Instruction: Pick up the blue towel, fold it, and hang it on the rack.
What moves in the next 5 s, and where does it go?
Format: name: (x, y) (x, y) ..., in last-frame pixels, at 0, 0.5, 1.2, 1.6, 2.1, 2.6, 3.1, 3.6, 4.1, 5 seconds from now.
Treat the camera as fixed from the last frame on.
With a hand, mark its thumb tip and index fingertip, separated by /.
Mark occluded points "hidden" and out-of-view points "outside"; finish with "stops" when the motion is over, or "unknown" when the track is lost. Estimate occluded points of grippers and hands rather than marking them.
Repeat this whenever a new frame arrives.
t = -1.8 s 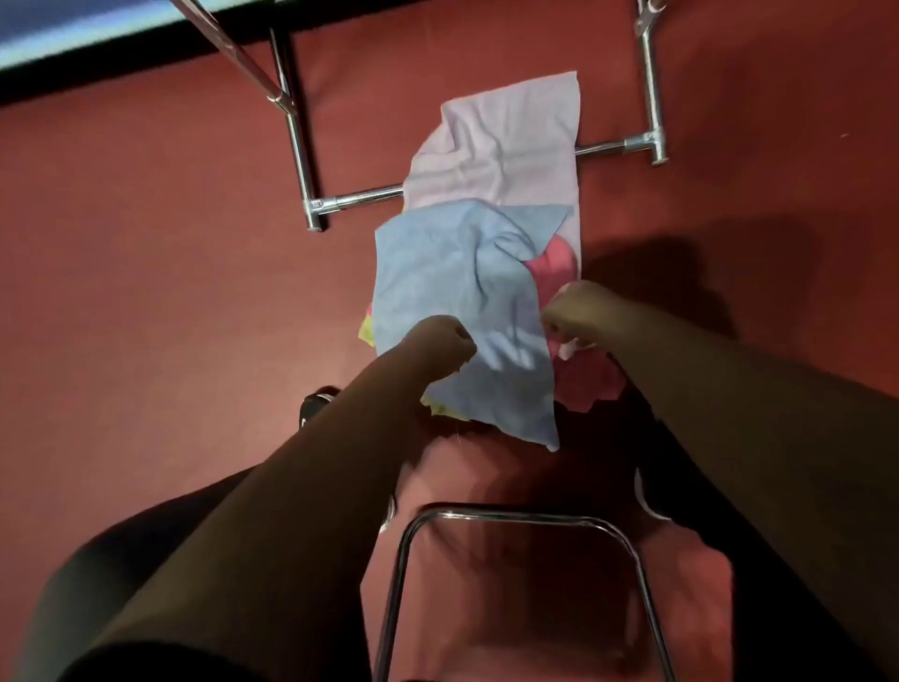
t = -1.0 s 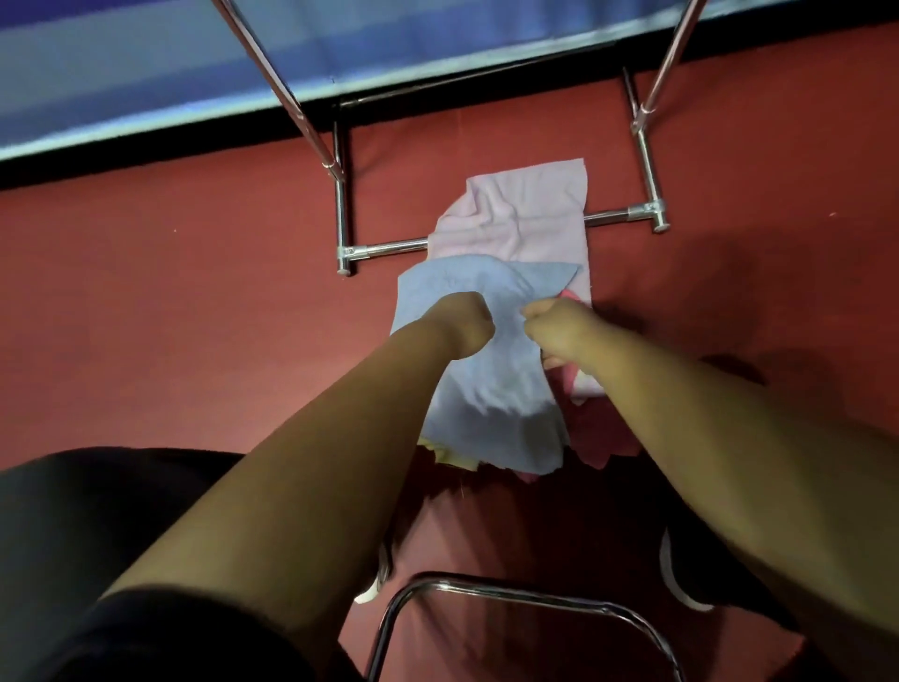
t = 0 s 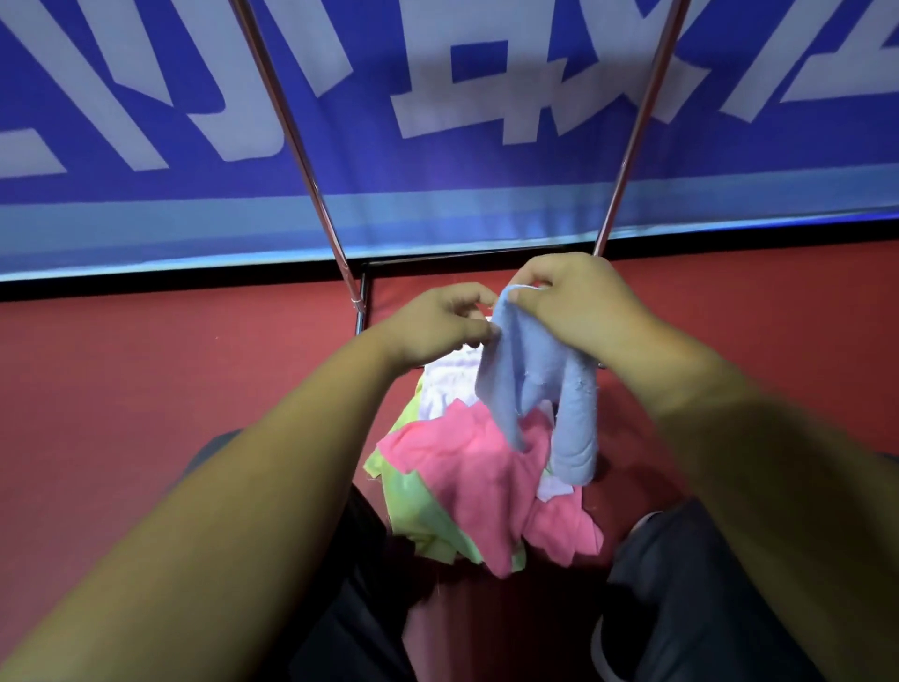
light blue towel: (537, 373) (525, 339) (476, 370) (480, 359) (497, 358) (498, 369) (517, 373) (519, 362) (509, 381) (501, 363)
left hand: (489, 336)/(493, 325) (490, 298)/(460, 316) (465, 310)/(439, 309) (482, 307)/(462, 308) (451, 287)/(441, 293) (428, 281)/(429, 277) (465, 328)/(482, 294) (479, 272)/(467, 270) (494, 281)/(486, 280) (491, 310)/(475, 307)
right hand: (519, 290)/(514, 298) (513, 263)/(516, 267) (512, 277)/(512, 284) (495, 326)/(489, 307) (503, 300)/(502, 293) (518, 252)/(510, 263) (505, 270)/(501, 281) (520, 289)/(519, 290) (501, 270)/(489, 272) (512, 243)/(517, 247)

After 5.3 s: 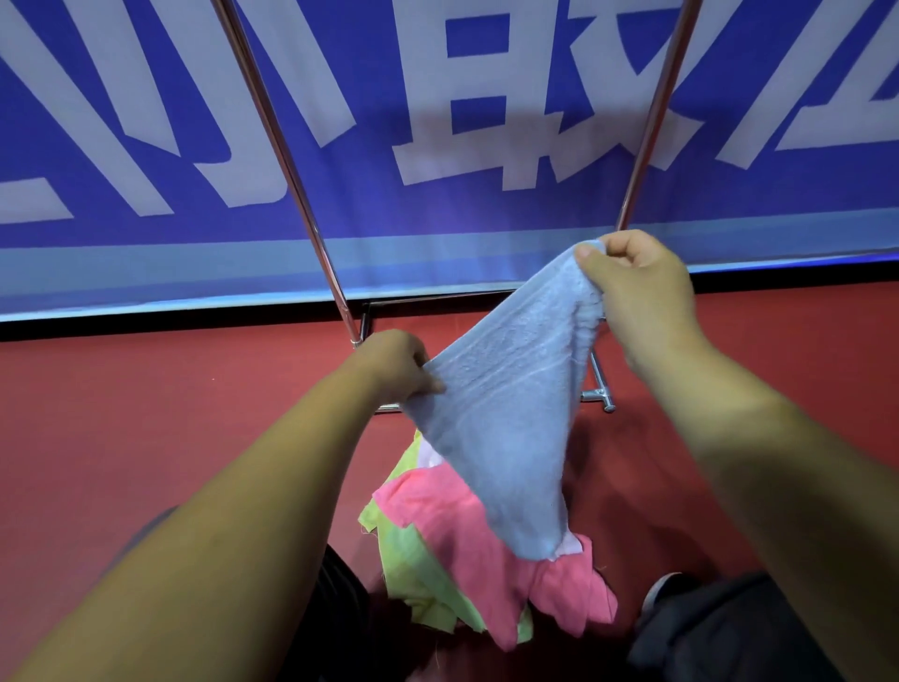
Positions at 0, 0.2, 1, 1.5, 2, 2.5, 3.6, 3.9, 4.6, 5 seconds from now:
light blue towel: (513, 394) (512, 425) (506, 412) (474, 424) (509, 402) (502, 405) (506, 345) (495, 331) (535, 192) (494, 318)
left hand: (442, 386)/(419, 376) (468, 361)/(464, 362) (430, 363)/(435, 363) (441, 310)/(448, 302) (487, 331)/(480, 309) (482, 345)/(474, 325) (419, 257)/(424, 246) (339, 68)/(358, 67) unknown
right hand: (582, 248)/(586, 256) (543, 301)/(549, 298) (503, 338)/(502, 343) (492, 419)/(479, 412) (512, 326)/(508, 301) (511, 320)/(509, 319) (597, 228)/(605, 233) (659, 50)/(671, 59) unknown

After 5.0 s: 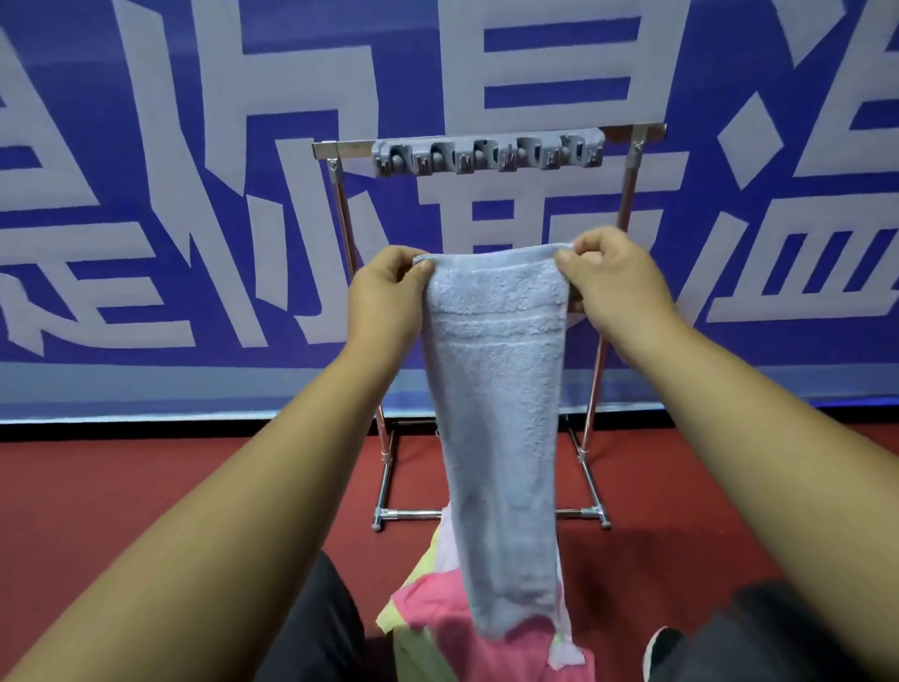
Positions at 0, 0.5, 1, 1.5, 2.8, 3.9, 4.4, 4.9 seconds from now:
light blue towel: (500, 415) (486, 432) (490, 435) (495, 451) (500, 461) (505, 421) (475, 439) (499, 447)
left hand: (425, 263)/(434, 271) (433, 357)/(438, 365) (450, 377)/(455, 383) (480, 388)/(484, 390) (488, 411)/(499, 389) (492, 370)/(496, 371) (444, 369)/(451, 370) (469, 378)/(491, 401)
right hand: (556, 249)/(562, 256) (540, 360)/(537, 358) (524, 374)/(521, 378) (503, 389)/(500, 391) (512, 402)/(500, 386) (530, 360)/(522, 352) (501, 386)/(481, 418) (503, 400)/(507, 401)

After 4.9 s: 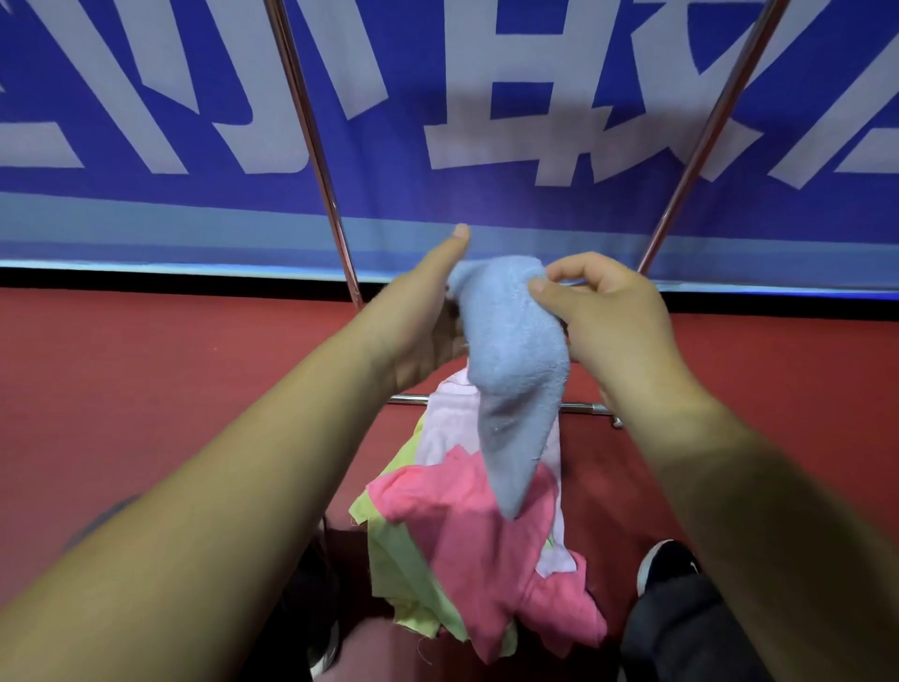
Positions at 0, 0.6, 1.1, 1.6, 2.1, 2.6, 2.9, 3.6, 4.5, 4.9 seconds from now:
light blue towel: (514, 363) (567, 365) (495, 370) (507, 345) (559, 381) (521, 342) (534, 355) (530, 373) (528, 356) (534, 358)
left hand: (472, 238)/(508, 282) (544, 309)/(546, 307) (479, 270)/(481, 271) (453, 273)/(464, 269) (537, 313)/(544, 306) (526, 282)/(533, 267) (528, 298)/(529, 261) (472, 313)/(462, 319) (499, 324)/(498, 310) (532, 347)/(504, 341)
right hand: (531, 282)/(538, 286) (586, 261)/(589, 269) (551, 224)/(533, 290) (524, 280)/(516, 287) (583, 279)/(577, 277) (573, 283)/(580, 229) (566, 283)/(558, 231) (567, 309)/(561, 256) (578, 305)/(580, 303) (583, 292)/(588, 294)

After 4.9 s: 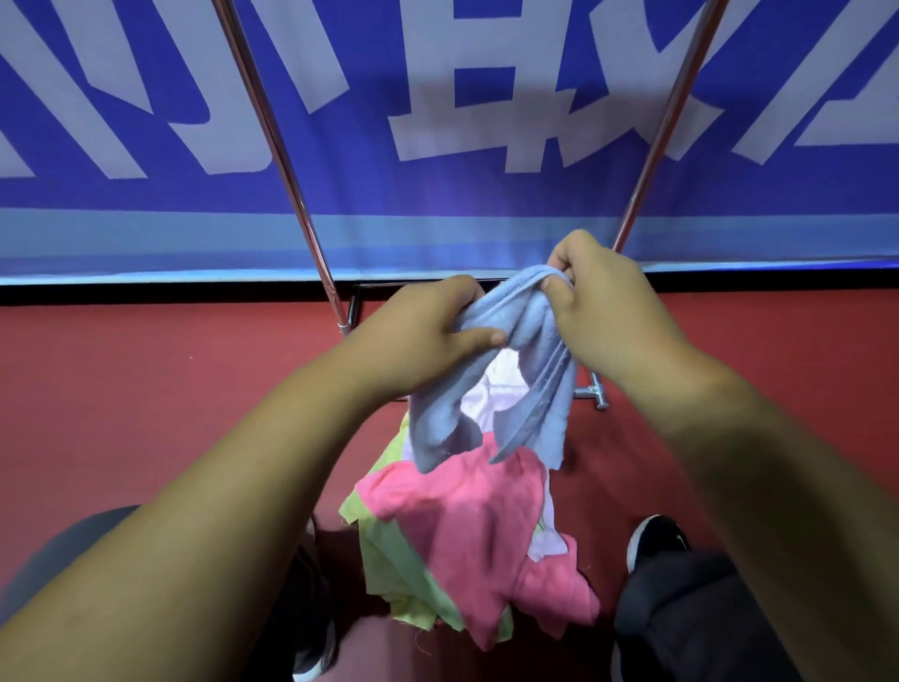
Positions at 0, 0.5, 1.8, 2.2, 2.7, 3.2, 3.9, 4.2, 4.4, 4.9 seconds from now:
light blue towel: (506, 345) (491, 371) outside outside outside outside outside outside outside outside
left hand: (502, 334)/(475, 329) (420, 301)/(392, 291) outside outside outside outside outside outside outside outside
right hand: (551, 276)/(556, 277) (509, 327)/(508, 321) outside outside outside outside outside outside outside outside

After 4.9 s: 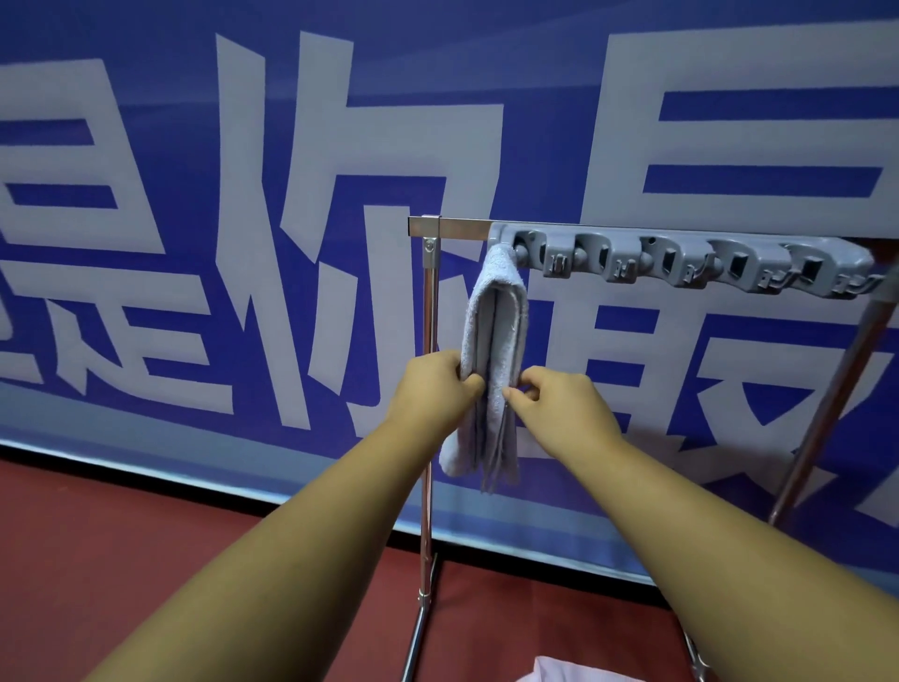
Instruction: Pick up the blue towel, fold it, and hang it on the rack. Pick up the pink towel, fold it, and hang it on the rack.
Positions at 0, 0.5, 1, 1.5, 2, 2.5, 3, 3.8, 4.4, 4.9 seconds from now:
light blue towel: (493, 359) (496, 367) (492, 363) (500, 374) (497, 374) (496, 361) (502, 391) hidden hidden hidden
left hand: (471, 374)/(470, 385) (484, 313)/(467, 294) (478, 258)/(486, 256) (467, 263)/(471, 267) (474, 269)/(475, 272) (482, 287)/(471, 294) (483, 565)/(490, 581) outside outside outside
right hand: (508, 384)/(515, 392) (529, 332)/(541, 311) (521, 293)/(519, 287) (522, 278)/(517, 281) (516, 283)/(511, 285) (527, 346)/(524, 338) (573, 589)/(567, 603) outside outside outside

